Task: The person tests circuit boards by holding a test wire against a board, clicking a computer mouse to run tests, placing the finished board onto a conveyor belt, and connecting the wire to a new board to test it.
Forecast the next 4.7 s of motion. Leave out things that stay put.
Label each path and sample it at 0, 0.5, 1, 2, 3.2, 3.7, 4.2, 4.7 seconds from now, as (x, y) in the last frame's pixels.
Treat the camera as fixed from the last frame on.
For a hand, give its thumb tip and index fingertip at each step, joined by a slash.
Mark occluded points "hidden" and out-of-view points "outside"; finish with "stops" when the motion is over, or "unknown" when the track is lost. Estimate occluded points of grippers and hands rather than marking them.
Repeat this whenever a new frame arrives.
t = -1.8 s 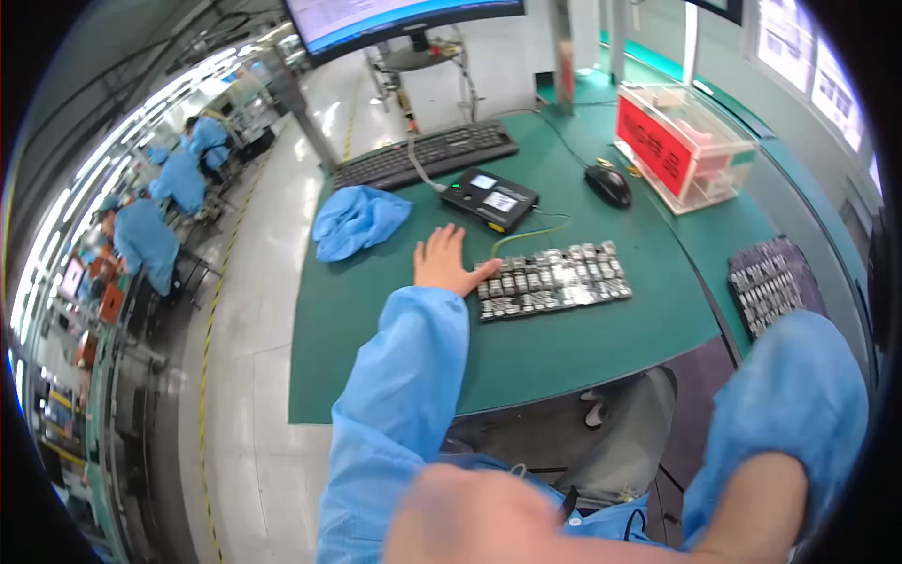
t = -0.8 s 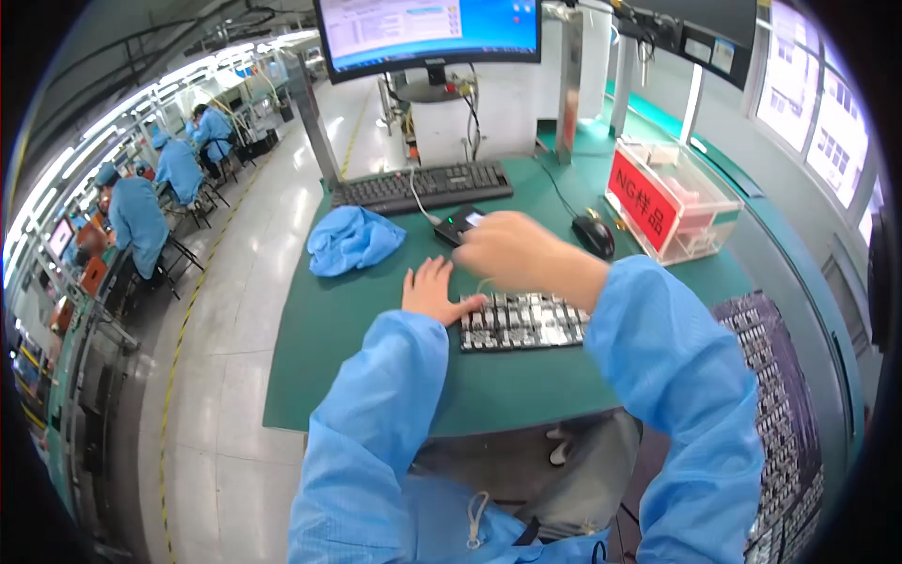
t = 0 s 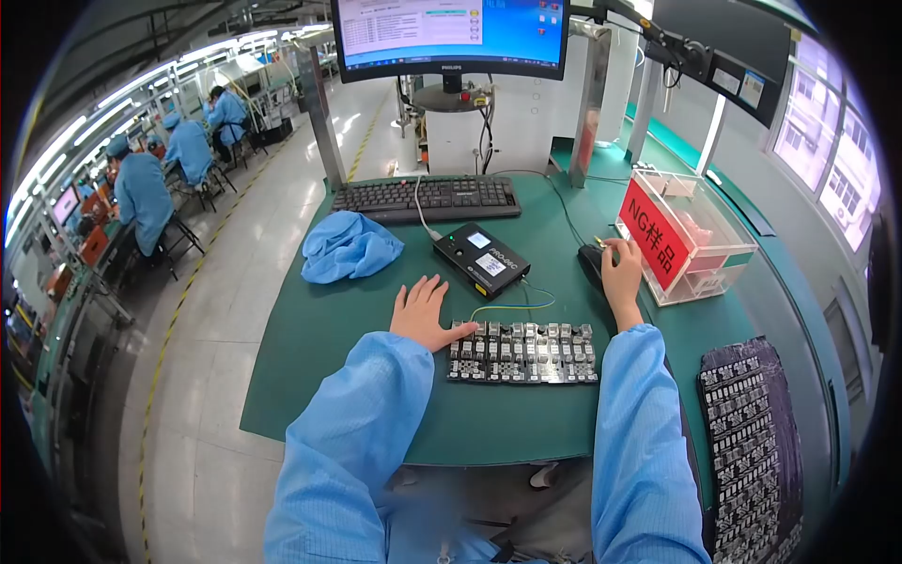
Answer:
thin yellow-green test wire: hidden hidden hidden (534, 304) (565, 310) (565, 311) (567, 317) (565, 322)
right hand: (610, 249)/(609, 244) (587, 268)/(592, 245) stops

